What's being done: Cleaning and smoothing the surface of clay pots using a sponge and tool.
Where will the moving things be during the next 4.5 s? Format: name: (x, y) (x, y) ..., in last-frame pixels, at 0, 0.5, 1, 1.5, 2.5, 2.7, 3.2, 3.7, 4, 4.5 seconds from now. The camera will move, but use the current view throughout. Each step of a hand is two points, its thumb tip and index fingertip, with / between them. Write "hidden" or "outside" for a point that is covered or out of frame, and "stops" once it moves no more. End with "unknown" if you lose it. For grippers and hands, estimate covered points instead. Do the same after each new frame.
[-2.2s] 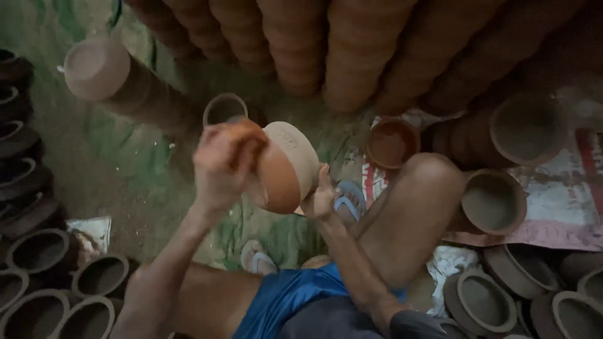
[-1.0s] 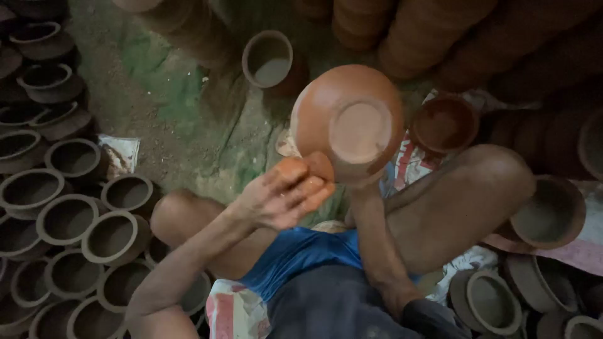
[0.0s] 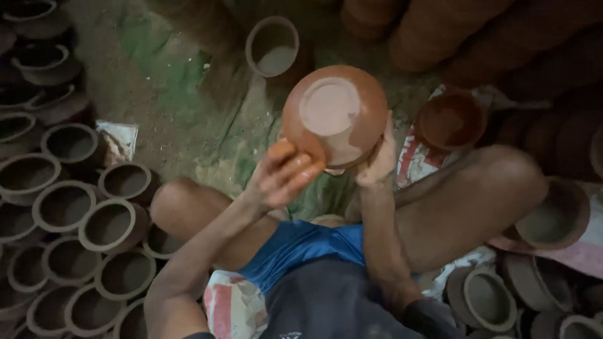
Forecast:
orange slip-soaked sponge: (303, 155) (341, 144) (354, 124) (337, 147) (313, 150) (296, 151) (303, 146) (342, 144) (301, 132) (298, 123)
round clay pot: (334, 118) (326, 119) (319, 136) (321, 121) (336, 123) (333, 122) (344, 114) stops
left hand: (305, 154)/(311, 155) (328, 164)/(348, 152) (336, 156)/(354, 146) (320, 175)/(346, 167) (305, 157)/(323, 138) (295, 159)/(310, 141) (310, 163)/(318, 150) (335, 156)/(354, 146) (306, 141)/(312, 127) (303, 144)/(312, 130)
right hand: (392, 113)/(368, 99) (380, 106)/(349, 101) (367, 110)/(337, 109) (373, 106)/(337, 102) (399, 115)/(363, 101) (396, 115)/(363, 102) (399, 112)/(368, 106) (400, 116)/(369, 114) (400, 119)/(367, 105) (393, 114)/(358, 100)

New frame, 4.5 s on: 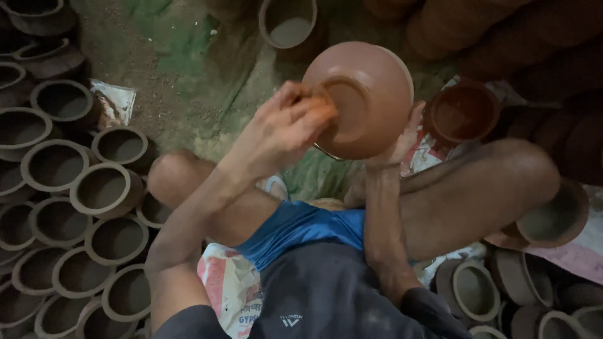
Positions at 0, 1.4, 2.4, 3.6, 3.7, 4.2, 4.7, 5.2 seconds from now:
orange slip-soaked sponge: (318, 104) (326, 169) (301, 137) (317, 112) (320, 152) (308, 156) (305, 141) (322, 108)
round clay pot: (358, 100) (320, 123) (312, 110) (316, 124) (314, 119) (315, 118) (317, 115) (316, 121)
left hand: (321, 127)/(333, 112) (323, 181)/(338, 168) (305, 154)/(317, 143) (319, 137)/(331, 126) (316, 163)/(330, 156) (303, 173)/(322, 164) (307, 155)/(325, 143) (316, 133)/(334, 121)
right hand: (412, 104)/(375, 86) (381, 101)/(318, 106) (378, 99)/(312, 100) (377, 104)/(313, 104) (378, 103)/(312, 104) (381, 106)/(315, 104) (384, 105)/(317, 103) (380, 107)/(312, 113)

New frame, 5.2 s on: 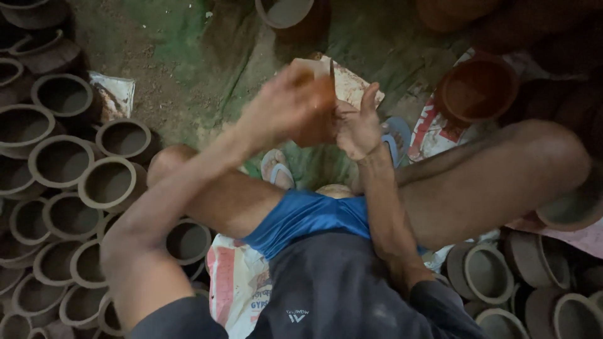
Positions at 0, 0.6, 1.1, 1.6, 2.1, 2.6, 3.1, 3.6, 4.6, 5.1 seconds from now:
orange slip-soaked sponge: (316, 89) (309, 72) (318, 70) (288, 111) (300, 66) (311, 143) (308, 148) (324, 75) (313, 150) (325, 109)
round clay pot: (311, 104) (308, 110) (307, 110) (309, 103) (300, 111) (307, 109) (305, 106) (313, 110) (317, 101) (319, 96)
left hand: (311, 117)/(329, 104) (306, 100)/(318, 84) (317, 90)/(328, 73) (293, 139)/(306, 125) (309, 91)/(315, 72) (306, 158)/(323, 149) (304, 161)/(324, 150) (331, 95)/(334, 83) (309, 170)/(327, 159) (325, 133)/(338, 115)
right hand: (379, 85)/(307, 95) (370, 91)/(310, 100) (371, 90)/(307, 92) (380, 85)/(302, 91) (360, 111)/(308, 107) (375, 97)/(313, 95) (374, 99)/(309, 100) (373, 101)/(312, 98) (392, 82)/(323, 80) (390, 79)/(320, 75)

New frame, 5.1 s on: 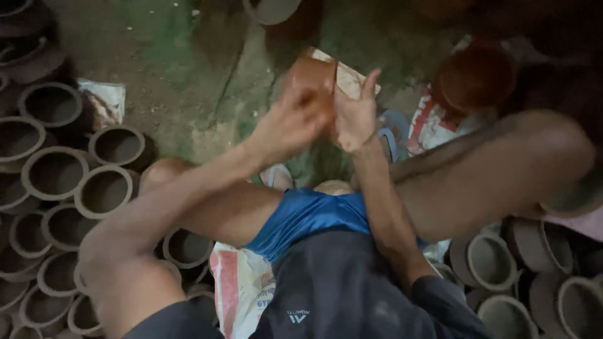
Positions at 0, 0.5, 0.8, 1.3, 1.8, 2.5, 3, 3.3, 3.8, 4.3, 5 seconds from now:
orange slip-soaked sponge: (316, 105) (230, 57) (186, 80) (276, 103) (313, 84) (273, 103) (264, 111) (291, 87) (310, 82) (286, 125) (263, 131)
round clay pot: (309, 92) (319, 94) (332, 93) (307, 94) (321, 106) (307, 94) (314, 82) (316, 84) (327, 90) (313, 85) (330, 88)
left hand: (316, 130)/(329, 112) (245, 75)/(246, 71) (185, 84)/(186, 75) (279, 103)/(283, 100) (317, 104)/(325, 92) (273, 102)/(278, 98) (266, 108)/(269, 103) (298, 92)/(301, 83) (315, 100)/(318, 86) (290, 123)/(295, 120) (265, 129)/(269, 123)
right hand: (381, 73)/(310, 71) (371, 68)/(319, 67) (321, 84)/(326, 80) (319, 134)/(325, 118) (360, 132)/(366, 130) (321, 136)/(321, 110) (298, 122)/(317, 118) (322, 132)/(329, 111) (351, 129)/(356, 127) (320, 120)/(324, 109) (331, 106)/(336, 83)

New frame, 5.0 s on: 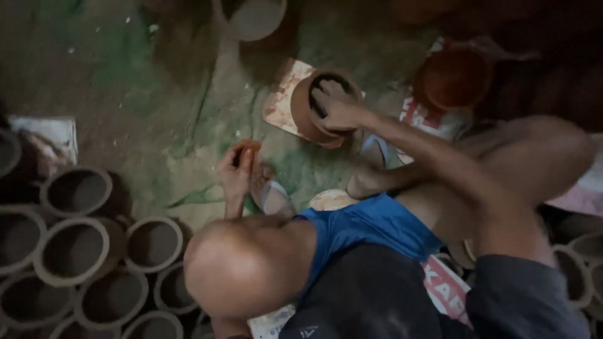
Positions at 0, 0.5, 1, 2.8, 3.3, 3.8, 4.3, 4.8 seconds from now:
orange slip-soaked sponge: (247, 153) (257, 146) (252, 149) outside (51, 120) (109, 105) (280, 85) (356, 129)
round clay pot: (325, 106) (437, 51) outside outside stops
round clay pot: hidden hidden hidden outside (170, 53) (286, 98) (323, 90) (335, 82)
left hand: (249, 151)/(251, 143) (259, 143)/(261, 136) (255, 149)/(258, 142) outside (14, 130)/(7, 106) (57, 105)/(50, 48) (279, 80)/(281, 58) (353, 136)/(375, 122)
right hand: (313, 116)/(313, 91) (407, 74)/(409, 24) (264, 22)/outside outside (168, 55)/(168, 54) (305, 74)/(279, 78) (379, 79)/(331, 71) (399, 73)/(350, 61)

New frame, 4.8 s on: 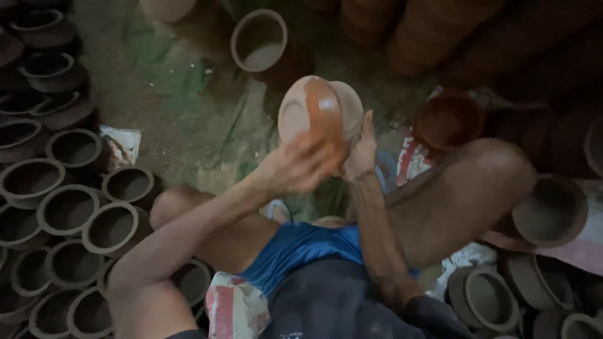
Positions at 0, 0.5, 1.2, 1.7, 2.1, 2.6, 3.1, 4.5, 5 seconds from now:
orange slip-soaked sponge: (320, 151) (317, 125) (286, 97) (289, 75) (301, 137) (305, 142) (306, 157) (303, 135) (307, 120)
round clay pot: (320, 121) (325, 125) (331, 120) (335, 115) (347, 108) (336, 111) (322, 128) (337, 124) (337, 120)
left hand: (320, 158)/(334, 145) (319, 144)/(335, 131) (301, 118)/(303, 98) (299, 93)/(299, 77) (309, 139)/(316, 131) (314, 149)/(319, 141) (320, 178)/(335, 171) (310, 147)/(319, 135) (312, 139)/(317, 124)
right hand: (372, 115)/(335, 106) (376, 118)/(342, 107) (384, 131)/(357, 113) (391, 123)/(363, 106) (385, 117)/(356, 103) (381, 112)/(352, 100) (371, 113)/(345, 107) (398, 116)/(369, 101) (395, 120)/(364, 105)

